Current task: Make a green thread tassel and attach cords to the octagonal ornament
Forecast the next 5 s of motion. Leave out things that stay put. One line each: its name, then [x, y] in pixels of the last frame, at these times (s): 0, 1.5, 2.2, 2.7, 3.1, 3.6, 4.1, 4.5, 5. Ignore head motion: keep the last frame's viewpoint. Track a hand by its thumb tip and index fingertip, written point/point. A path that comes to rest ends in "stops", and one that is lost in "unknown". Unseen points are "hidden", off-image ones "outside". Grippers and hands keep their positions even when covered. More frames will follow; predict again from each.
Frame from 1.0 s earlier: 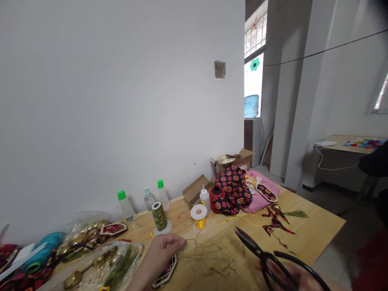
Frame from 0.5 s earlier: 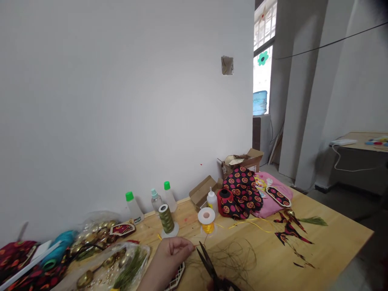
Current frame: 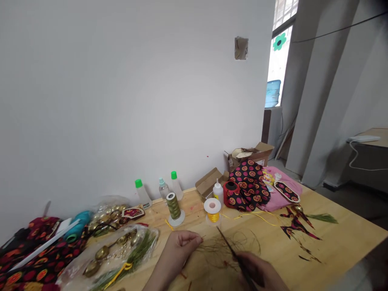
large black scissors: [238, 259] [259, 244] stops
thin piece of thread: [203, 241] [176, 251] [154, 244] [157, 247] [168, 251] [166, 263] [165, 260] [170, 253] [165, 259]
left hand: [207, 237]/[205, 248] [179, 259]/[187, 250] [158, 252]/[172, 240] [161, 255]/[172, 263] [166, 258]/[174, 269] [167, 265]/[175, 275] [167, 267]/[175, 279] [167, 262]/[176, 269] [167, 264]/[175, 280]
right hand: [242, 270]/[234, 256] [177, 245]/[176, 256] [154, 247]/[148, 252] [158, 251]/[151, 259] [171, 250]/[162, 251] [169, 272]/[164, 262] [168, 262]/[161, 267] [171, 258]/[165, 257] [165, 262]/[162, 263]

